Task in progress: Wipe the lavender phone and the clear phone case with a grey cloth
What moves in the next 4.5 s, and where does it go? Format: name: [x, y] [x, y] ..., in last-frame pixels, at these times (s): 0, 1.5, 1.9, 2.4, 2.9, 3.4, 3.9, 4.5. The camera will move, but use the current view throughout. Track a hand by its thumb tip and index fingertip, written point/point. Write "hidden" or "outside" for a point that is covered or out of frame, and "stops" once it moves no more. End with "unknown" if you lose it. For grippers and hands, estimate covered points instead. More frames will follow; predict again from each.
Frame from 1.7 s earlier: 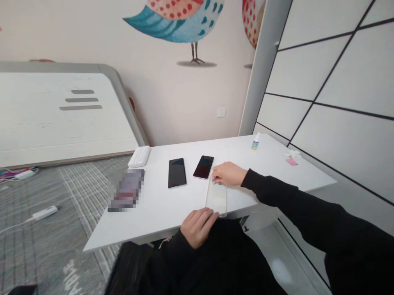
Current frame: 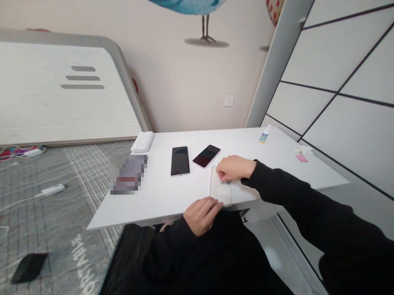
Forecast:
grey cloth: [224, 179] hidden [227, 194] [211, 172] [220, 201] [222, 192] [231, 173] [230, 188]
left hand: [217, 209]/[223, 205] [218, 208]/[224, 205] [221, 207]/[223, 206] [219, 207]/[222, 206] [224, 207]/[217, 198] [226, 207]/[215, 195] [223, 206]/[209, 180] [223, 205]/[211, 176]
right hand: [223, 181]/[222, 181] [211, 170]/[210, 173] [226, 195]/[222, 197] [216, 168]/[214, 172] [228, 190]/[226, 192] [221, 188]/[221, 189] [225, 182]/[223, 185] [230, 190]/[226, 192]

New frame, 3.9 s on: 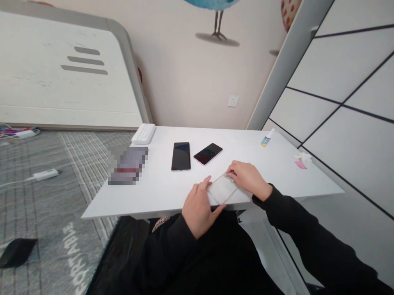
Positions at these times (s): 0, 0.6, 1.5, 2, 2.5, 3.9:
grey cloth: [231, 173] [230, 187] [220, 188] [220, 191] [224, 193] [220, 194]
left hand: [222, 204]/[211, 177] [221, 204]/[213, 174] [223, 203]/[212, 174] [225, 205]/[214, 175] [218, 207]/[211, 195] [211, 204]/[209, 196]
right hand: [225, 181]/[223, 183] [229, 189]/[226, 191] [216, 192]/[213, 186] [215, 199]/[212, 193] [217, 197]/[215, 197] [214, 196]/[211, 195]

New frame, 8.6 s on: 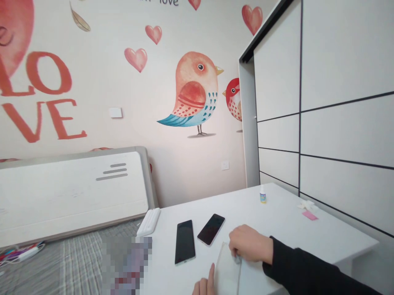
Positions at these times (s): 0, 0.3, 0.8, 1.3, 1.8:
clear phone case: [228, 272] [228, 282] [229, 281] [229, 286] [227, 279]
grey cloth: [238, 256] [237, 258] outside outside [225, 258]
right hand: [237, 267]/[235, 274] [234, 268]/[231, 275] [227, 284]/[225, 286] [222, 280]/[223, 280] [222, 265]/[223, 273]

